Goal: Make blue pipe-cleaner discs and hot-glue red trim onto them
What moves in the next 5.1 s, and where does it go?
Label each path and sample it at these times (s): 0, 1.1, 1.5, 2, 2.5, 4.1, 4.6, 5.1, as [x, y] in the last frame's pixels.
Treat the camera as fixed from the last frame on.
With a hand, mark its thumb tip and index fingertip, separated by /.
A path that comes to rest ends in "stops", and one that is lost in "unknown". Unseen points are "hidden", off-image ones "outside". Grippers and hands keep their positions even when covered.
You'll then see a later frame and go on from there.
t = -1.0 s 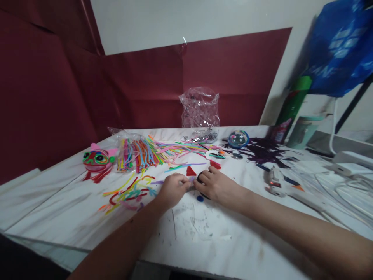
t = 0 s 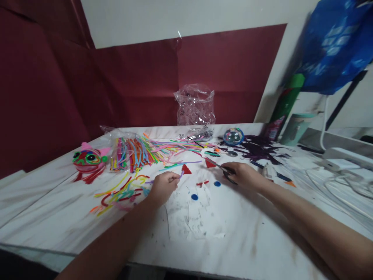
black-handled scissors: [224, 170] [225, 171] [228, 170] [229, 171] [228, 172] hidden hidden [229, 181]
longer purple pipe-cleaner piece: [181, 174] [156, 183] stops
left hand: [178, 182]/[181, 180] [113, 180]/[115, 180] [102, 188]/[105, 188] [116, 193]/[122, 193] [115, 187]/[116, 188] [147, 189]/[148, 194] [140, 185]/[141, 186] [139, 184]/[142, 185]

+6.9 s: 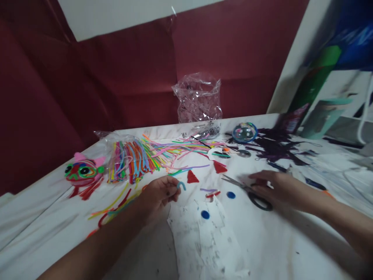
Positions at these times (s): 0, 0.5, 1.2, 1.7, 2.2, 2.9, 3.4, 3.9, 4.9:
short purple pipe-cleaner piece: [207, 190] [207, 190] [207, 190] [207, 190] [207, 190] [207, 190] [208, 190] [206, 182] [187, 201]
short light-blue pipe-cleaner piece: [181, 185] [202, 201] [209, 181] [207, 186] [207, 186] [207, 186] [206, 187] [204, 180] [187, 191]
short red pipe-cleaner piece: [213, 194] [213, 194] [213, 194] [213, 194] [213, 194] [213, 194] [211, 190] [208, 181] [193, 190]
left hand: [180, 190]/[178, 187] [200, 206]/[200, 201] [194, 204]/[195, 207] [195, 210]/[196, 216] [194, 209]/[196, 214] [190, 203]/[191, 209] [191, 204]/[193, 210] [188, 201]/[190, 206] [188, 199]/[190, 205]

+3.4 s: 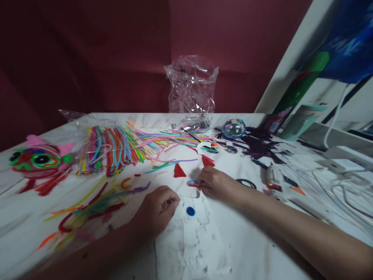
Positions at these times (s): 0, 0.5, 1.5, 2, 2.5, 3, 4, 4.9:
short purple pipe-cleaner piece: [194, 185] [192, 177] [170, 200] [169, 195] [171, 190] stops
short light-blue pipe-cleaner piece: [192, 182] [191, 175] [173, 188] [170, 186] [171, 183] [175, 179] stops
short red pipe-cleaner piece: [196, 185] [195, 176] [179, 187] [176, 187] [191, 179] [180, 201] [196, 221] [196, 206]
left hand: [175, 202]/[177, 207] [173, 198]/[175, 204] [173, 197]/[174, 204] [175, 193]/[171, 202] [169, 188]/[171, 192] [183, 208]/[184, 219] [189, 228]/[186, 236] [186, 233]/[188, 232]
right hand: [202, 186]/[199, 188] [200, 176]/[197, 179] [180, 189]/[180, 187] [173, 189]/[176, 194] [194, 172]/[200, 181] [181, 200]/[187, 206] [200, 221]/[204, 233] [203, 213]/[199, 213]

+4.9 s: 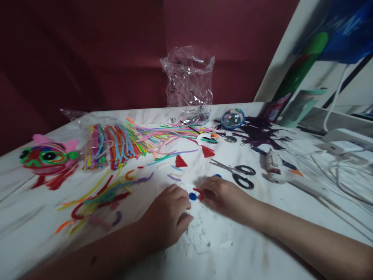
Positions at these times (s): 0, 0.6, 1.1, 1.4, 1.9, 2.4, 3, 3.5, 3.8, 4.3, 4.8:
short red pipe-cleaner piece: [198, 191] [196, 198] stops
left hand: [188, 215]/[190, 214] [189, 214]/[193, 213] [185, 201]/[190, 192] [191, 201]/[195, 196] [181, 193]/[188, 189] [185, 197]/[189, 197] [184, 200]/[189, 197] stops
right hand: [204, 197]/[200, 198] [202, 200]/[196, 202] [202, 199]/[196, 202] [202, 199]/[195, 202] [201, 199]/[196, 202] [199, 199]/[198, 204] [198, 200]/[199, 204] [199, 200]/[200, 205] [199, 200]/[200, 204] [198, 201]/[190, 196] [202, 198]/[201, 201]

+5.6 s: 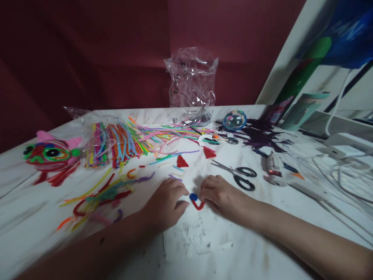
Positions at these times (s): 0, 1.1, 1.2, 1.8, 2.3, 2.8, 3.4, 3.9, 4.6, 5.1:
black-handled scissors: [235, 173] [236, 172] [240, 168] [206, 199] [207, 204] [207, 201] [235, 158] [234, 166] stops
short red pipe-cleaner piece: [199, 207] [182, 181] [180, 179] [185, 188] [183, 192] [180, 187] [179, 177] [184, 194] [192, 204] [193, 198]
left hand: [184, 201]/[189, 198] [184, 185]/[182, 194] [182, 182]/[181, 193] [181, 196]/[183, 199] [183, 200]/[186, 203] [185, 197]/[185, 202] [179, 180]/[178, 179] [182, 190]/[184, 174] [189, 201]/[195, 191] [189, 206]/[192, 207]
right hand: [204, 198]/[202, 203] [250, 178]/[240, 174] [252, 175]/[242, 170] [207, 213]/[200, 196] [207, 215]/[199, 202] [213, 208]/[203, 204] [244, 164]/[236, 164] [198, 200]/[186, 203] [197, 206]/[197, 217] [200, 206]/[202, 217]

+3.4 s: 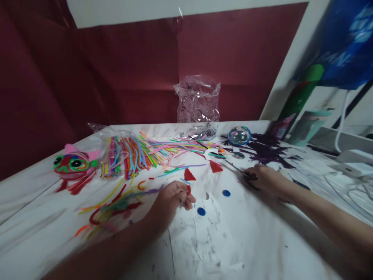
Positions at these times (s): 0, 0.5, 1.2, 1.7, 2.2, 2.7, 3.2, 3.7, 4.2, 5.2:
black-handled scissors: [243, 173] [243, 181] stops
short red pipe-cleaner piece: [189, 190] [194, 207] [202, 217] [203, 211] [204, 221] [205, 220] [212, 218] [211, 211] [209, 210] [209, 213]
left hand: [189, 193]/[188, 192] [193, 203]/[193, 187] [199, 214]/[204, 205] [199, 219]/[202, 221] [200, 225]/[199, 234] [196, 228]/[196, 231] [200, 219]/[200, 228] [202, 215]/[202, 222] [112, 205]/[114, 206] [114, 194]/[117, 198]
right hand: [252, 179]/[245, 179] [208, 213]/[197, 215] [207, 219]/[208, 231] [209, 219]/[212, 231] [211, 223]/[209, 233] [214, 226]/[216, 238] [208, 225]/[202, 220] [211, 212]/[209, 217] [213, 209]/[210, 212] [210, 217]/[208, 217]

